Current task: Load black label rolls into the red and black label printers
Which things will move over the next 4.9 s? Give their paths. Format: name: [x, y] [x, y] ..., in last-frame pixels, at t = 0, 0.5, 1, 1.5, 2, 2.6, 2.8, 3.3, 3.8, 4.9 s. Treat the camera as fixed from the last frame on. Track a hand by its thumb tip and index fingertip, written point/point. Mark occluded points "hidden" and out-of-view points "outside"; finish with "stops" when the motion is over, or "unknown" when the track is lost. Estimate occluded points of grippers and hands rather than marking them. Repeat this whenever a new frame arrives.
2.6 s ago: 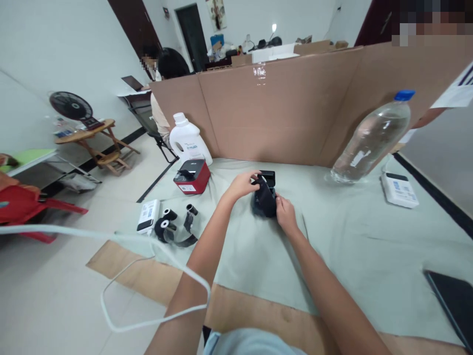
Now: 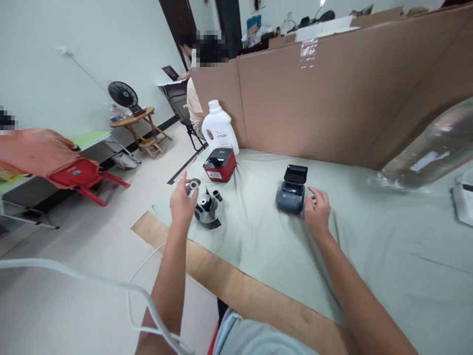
black label roll: [193, 187] [273, 207] [279, 212] [296, 194] [293, 185] [292, 191] [293, 192] [293, 193] [293, 193] hidden
left hand: [198, 190]/[191, 175] [278, 219]/[283, 206] [271, 216]/[267, 198] [277, 220]/[273, 203] [278, 222]/[278, 203] [286, 221]/[288, 217] [285, 220]/[286, 220] [287, 222]/[289, 214] [285, 221]/[288, 211] [290, 213]/[282, 208]
right hand: [307, 195]/[303, 188] [278, 202]/[274, 199] [277, 208]/[271, 206] [297, 192]/[291, 186] [295, 181]/[290, 180] [301, 175]/[304, 166] [302, 175]/[301, 169] [300, 180]/[303, 171] [289, 187]/[299, 177] [291, 185]/[292, 179]

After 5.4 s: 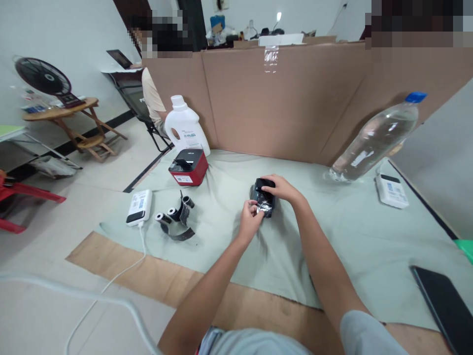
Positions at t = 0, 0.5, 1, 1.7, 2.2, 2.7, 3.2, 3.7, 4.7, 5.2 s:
black label printer: [263, 195] [263, 198] [261, 198] [368, 203] [359, 203] stops
red and black label printer: [188, 168] [188, 168] [188, 168] [188, 168] [189, 167] [226, 166] [268, 194] [267, 193] [268, 196] [267, 192]
black label roll: hidden hidden hidden hidden hidden hidden hidden hidden [258, 182] [144, 209]
left hand: [264, 210]/[257, 205] [267, 213]/[260, 204] [265, 217]/[260, 204] [209, 208]/[211, 196] [176, 166]/[176, 164] [211, 171]/[211, 167] [252, 196]/[252, 193] [253, 194]/[245, 198] [255, 186]/[258, 181] [146, 206]/[143, 199]
right hand: [262, 188]/[259, 180] [262, 189]/[260, 180] [253, 197]/[263, 179] [322, 188]/[340, 175] unknown

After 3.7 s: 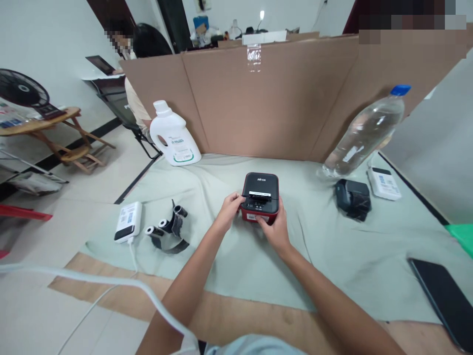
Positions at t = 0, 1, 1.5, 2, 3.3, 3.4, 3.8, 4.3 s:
black label roll: hidden [249, 188] [132, 224] hidden [130, 236] stops
black label roll: [154, 233] [154, 233] [154, 233] [148, 234] [244, 209] [254, 198] [258, 193] [259, 195]
left hand: [246, 199]/[238, 204] [247, 192]/[249, 186] [133, 221]/[129, 215] [149, 222]/[144, 221] [236, 229]/[232, 222] [238, 223]/[237, 217] [253, 209]/[248, 202] [253, 212]/[249, 205]
right hand: [257, 216]/[277, 196] [258, 215]/[273, 194] [256, 214]/[275, 192] [256, 214]/[274, 192] [247, 214]/[241, 199] [258, 198]/[250, 187] [263, 186]/[253, 184] [276, 160]/[276, 161]

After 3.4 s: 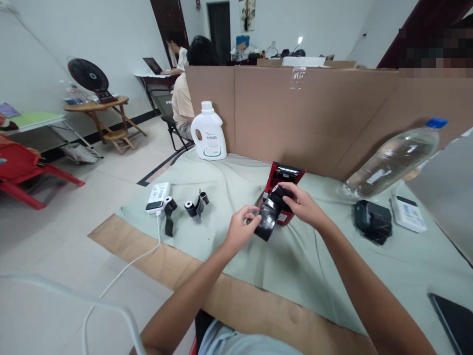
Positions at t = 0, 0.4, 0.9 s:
left hand: [260, 215]/[259, 211] [275, 206]/[269, 200] [275, 209]/[270, 203]
right hand: [281, 197]/[275, 186] [283, 190]/[274, 187] [303, 167]/[301, 168]

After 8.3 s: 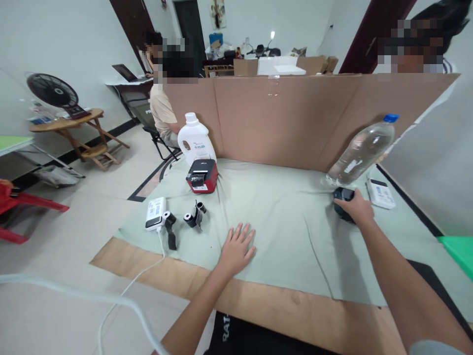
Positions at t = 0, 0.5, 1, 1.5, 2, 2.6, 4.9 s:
black label roll: [189, 220] [189, 220] [189, 220] [189, 220] [189, 220] [189, 220] [254, 197]
left hand: [253, 247]/[255, 230] [254, 249]/[256, 232] [257, 204]/[261, 198] [255, 206]/[262, 199] stops

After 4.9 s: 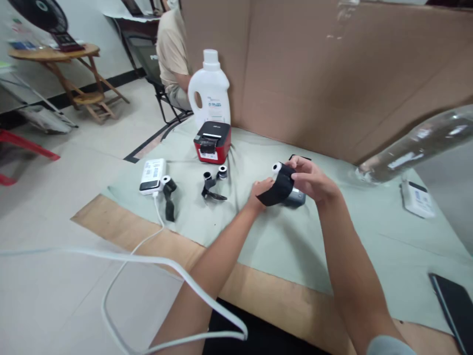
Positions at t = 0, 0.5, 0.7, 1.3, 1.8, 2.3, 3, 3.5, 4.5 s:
black label printer: hidden [303, 187] [304, 186] [309, 190] [307, 193] [309, 192] [338, 185] [385, 204] [382, 201]
black label roll: [282, 176] [291, 181] [291, 184] hidden hidden hidden hidden hidden hidden
right hand: [288, 177]/[294, 170] [302, 180]/[300, 175] [300, 183]/[294, 179] [300, 183]/[295, 177] [291, 181]/[292, 173] [292, 184]/[292, 174] [309, 180]/[322, 172] [366, 191]/[384, 187] [233, 160]/[232, 151]

